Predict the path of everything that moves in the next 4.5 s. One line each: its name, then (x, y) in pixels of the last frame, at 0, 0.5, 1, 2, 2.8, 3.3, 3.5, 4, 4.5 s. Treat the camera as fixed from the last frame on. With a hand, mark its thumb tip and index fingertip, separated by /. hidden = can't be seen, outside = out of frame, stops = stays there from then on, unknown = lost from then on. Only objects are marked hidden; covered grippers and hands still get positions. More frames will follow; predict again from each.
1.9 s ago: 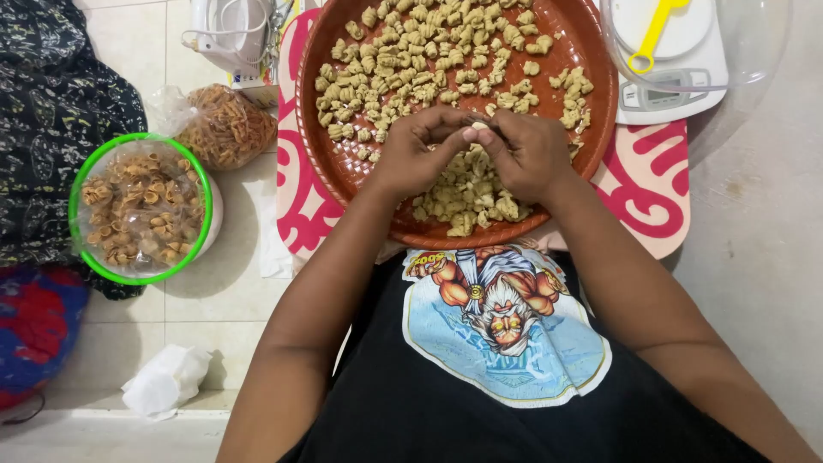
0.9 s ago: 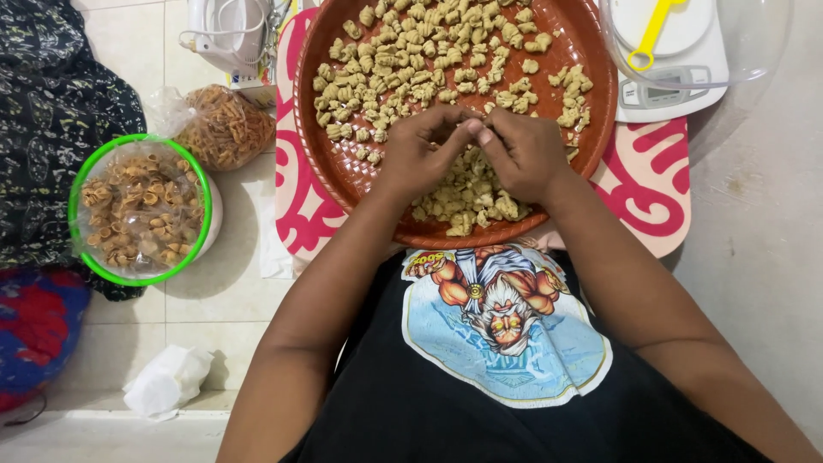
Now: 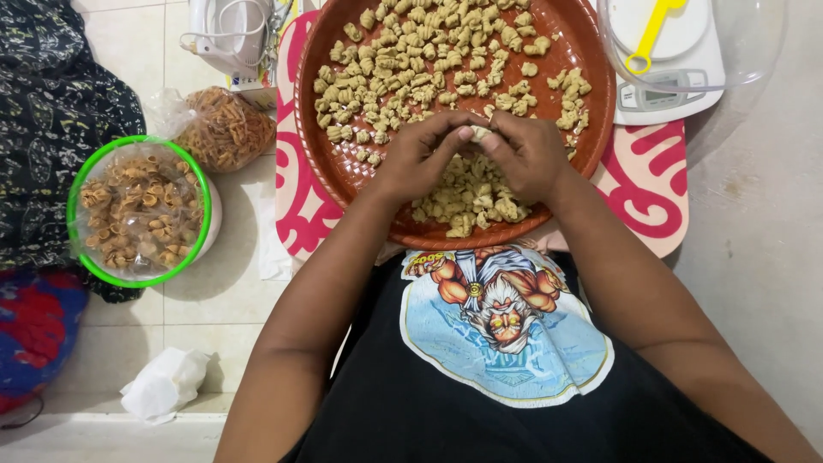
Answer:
left hand: (460, 130)/(477, 119) (456, 121)/(472, 117) (469, 142)/(470, 133) (460, 132)/(455, 149) (454, 118)/(466, 134) (470, 134)/(469, 135) (461, 121)/(466, 150) (467, 130)/(471, 145) (463, 126)/(471, 153)
right hand: (481, 137)/(493, 149) (481, 131)/(487, 148) (483, 125)/(492, 155) (473, 135)/(486, 142) (490, 131)/(488, 139) (487, 134)/(488, 147) (474, 136)/(489, 150) (501, 118)/(492, 136) (482, 129)/(490, 143)

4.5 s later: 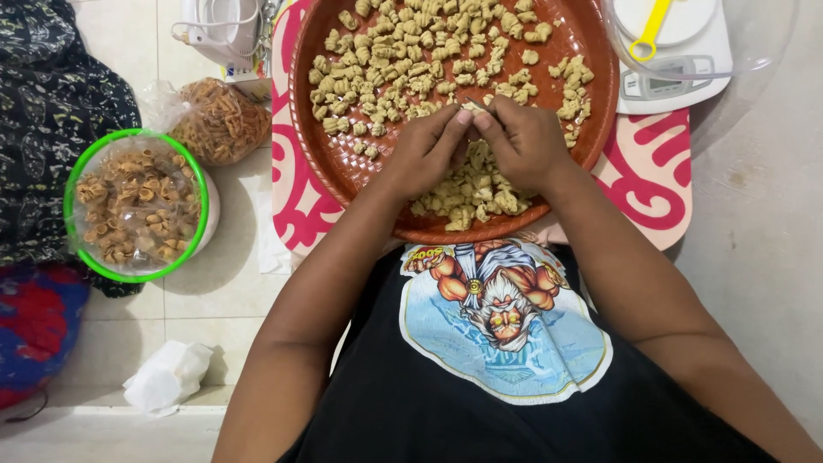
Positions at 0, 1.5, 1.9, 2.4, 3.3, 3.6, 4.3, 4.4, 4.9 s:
metal fork: hidden (567, 59) (509, 112) (509, 120) (470, 82) (469, 89) (479, 95) stops
small beige dough piece: (473, 109) (592, 22) (514, 84) (509, 98) (488, 53) (491, 57) hidden hidden hidden
left hand: (462, 116)/(470, 144) (447, 73)/(474, 47) (498, 95)/(555, 122) (505, 99)/(545, 136) (447, 117)/(451, 149) (446, 122)/(446, 155) (453, 127)/(450, 158) stops
right hand: (482, 119)/(489, 133) (602, 49)/(557, 33) (520, 126)/(482, 125) (507, 135)/(489, 109) (488, 98)/(455, 88) (505, 77)/(475, 66) (519, 86)/(493, 58) (517, 87)/(497, 54) (516, 87)/(488, 62)

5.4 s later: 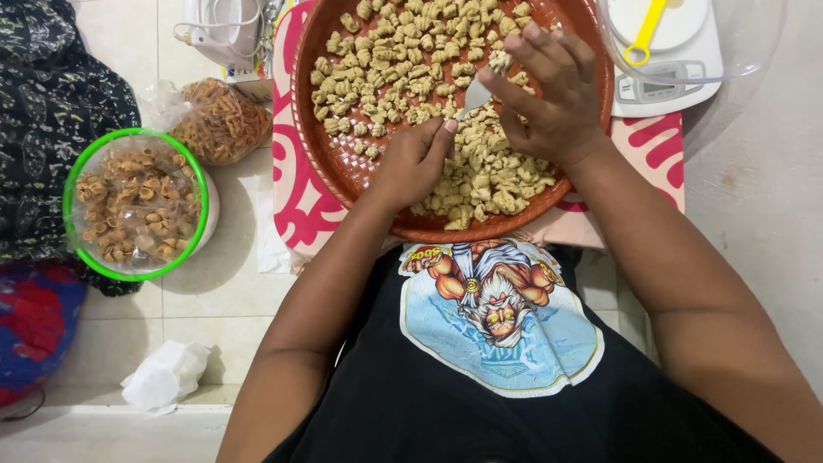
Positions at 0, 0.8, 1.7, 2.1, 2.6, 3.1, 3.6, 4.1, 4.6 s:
metal fork: (475, 96) (477, 99) (490, 117) (479, 101) (422, 73) (399, 66) (438, 77) (439, 75) (444, 74)
small beige dough piece: (499, 60) (498, 71) (517, 90) (544, 49) (520, 53) hidden hidden hidden hidden
left hand: (449, 127)/(445, 158) (451, 130)/(446, 160) (459, 142)/(450, 165) (451, 133)/(451, 158) (411, 115)/(430, 134) (395, 109)/(417, 125) (423, 116)/(436, 131) stops
right hand: (501, 84)/(476, 69) (503, 88)/(502, 42) (528, 83)/(524, 68) (545, 55)/(549, 35) (523, 62)/(528, 41) (495, 103)/(489, 101) (480, 135)/(478, 127) (480, 158)/(486, 140) (483, 134)/(480, 125)

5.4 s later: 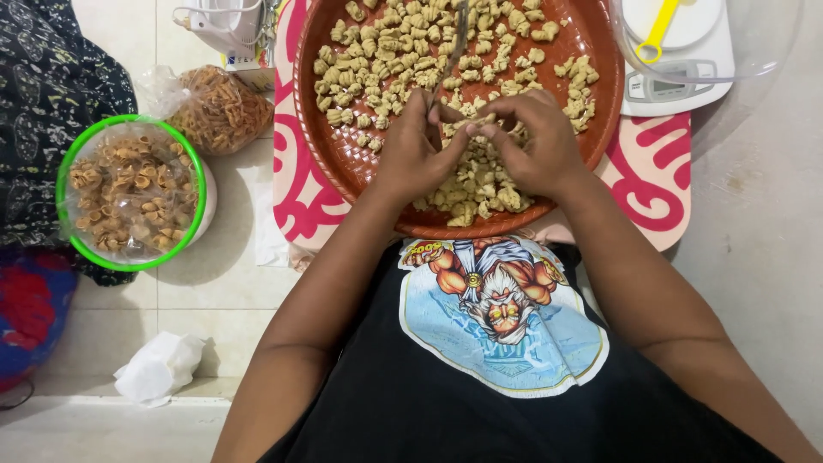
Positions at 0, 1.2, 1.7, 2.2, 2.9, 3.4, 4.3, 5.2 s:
metal fork: (450, 64) (465, 75) (468, 71) (469, 67) (470, 67) (459, 66) (474, 68) (467, 70)
left hand: (470, 130)/(442, 124) (471, 131)/(445, 126) (464, 133)/(443, 125) (463, 132)/(444, 127) (468, 129)/(446, 127) (468, 129)/(441, 130) (479, 147)/(448, 129) (470, 135)/(445, 133)
right hand: (483, 129)/(485, 112) (491, 133)/(491, 112) (505, 125)/(492, 118) (480, 136)/(490, 119) (500, 115)/(500, 114) (491, 131)/(488, 102) (505, 131)/(492, 102) (498, 118)/(499, 119)

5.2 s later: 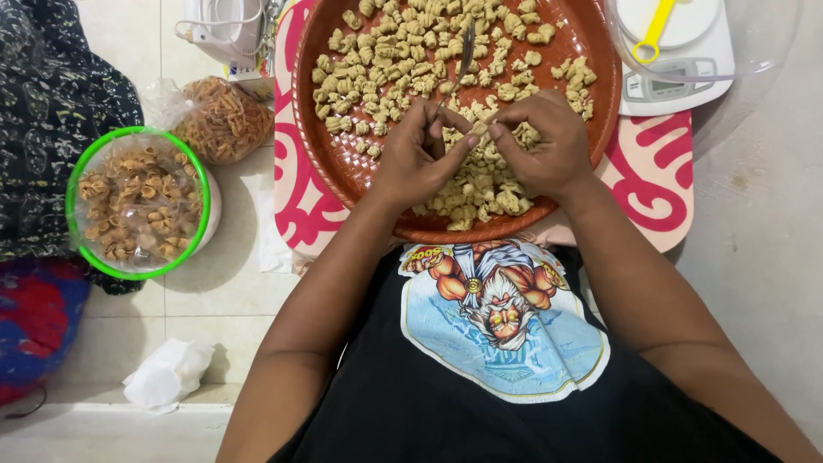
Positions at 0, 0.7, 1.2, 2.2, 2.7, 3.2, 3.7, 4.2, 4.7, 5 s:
metal fork: (462, 72) (453, 70) (461, 72) (463, 68) (464, 69) (456, 69) (451, 68) (437, 66) (446, 60) (431, 58)
left hand: (467, 137)/(442, 135) (463, 129)/(438, 130) (470, 131)/(443, 130) (461, 127)/(439, 133) (458, 126)/(438, 133) (464, 132)/(437, 130) (460, 133)/(438, 133) (468, 135)/(431, 126) (473, 132)/(443, 125) (467, 126)/(435, 120)
right hand: (494, 119)/(496, 120) (474, 139)/(471, 118) (484, 126)/(489, 111) (494, 116)/(499, 132) (491, 119)/(489, 100) (483, 135)/(477, 123) (488, 128)/(482, 127) (481, 134)/(483, 120) (494, 131)/(492, 129) (502, 116)/(489, 108)

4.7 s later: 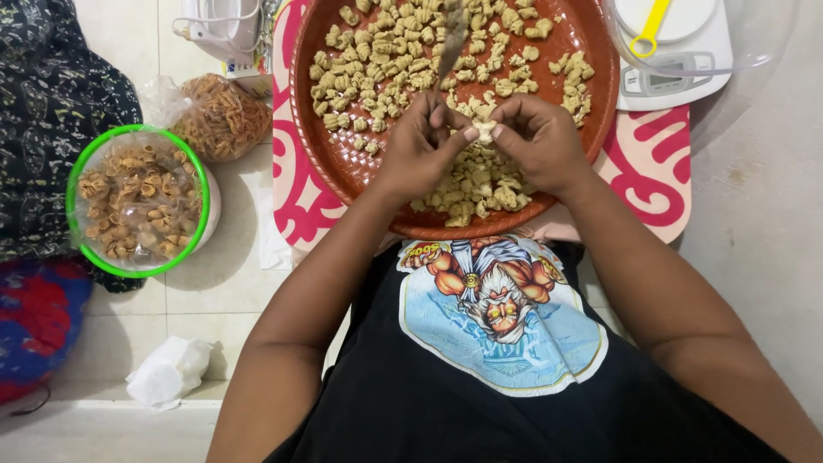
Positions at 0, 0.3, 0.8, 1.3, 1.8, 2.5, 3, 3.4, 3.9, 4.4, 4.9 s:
metal fork: (447, 60) (432, 59) (435, 60) (422, 51) (429, 57) (465, 62) (469, 78) (467, 76) (469, 85) (492, 93) (485, 84)
small beige dough piece: (485, 131) (483, 122) (475, 114) (477, 116) (480, 128) (480, 122) (475, 124) (472, 124) (469, 132) (473, 118) (475, 120)
left hand: (474, 132)/(444, 125) (468, 126)/(437, 120) (463, 119)/(433, 123) (467, 122)/(431, 117) (467, 128)/(433, 120) (471, 131)/(444, 131) (464, 134)/(441, 133) (454, 133)/(437, 132) (459, 132)/(447, 131) (469, 139)/(460, 133) (466, 124)/(452, 129)
right hand: (495, 131)/(493, 129) (503, 116)/(490, 108) (485, 124)/(487, 111) (488, 122)/(491, 109) (493, 124)/(484, 128) (492, 114)/(491, 108) (482, 121)/(487, 114) (481, 122)/(483, 117) (473, 131)/(470, 113) (483, 122)/(490, 138) (473, 132)/(473, 115)

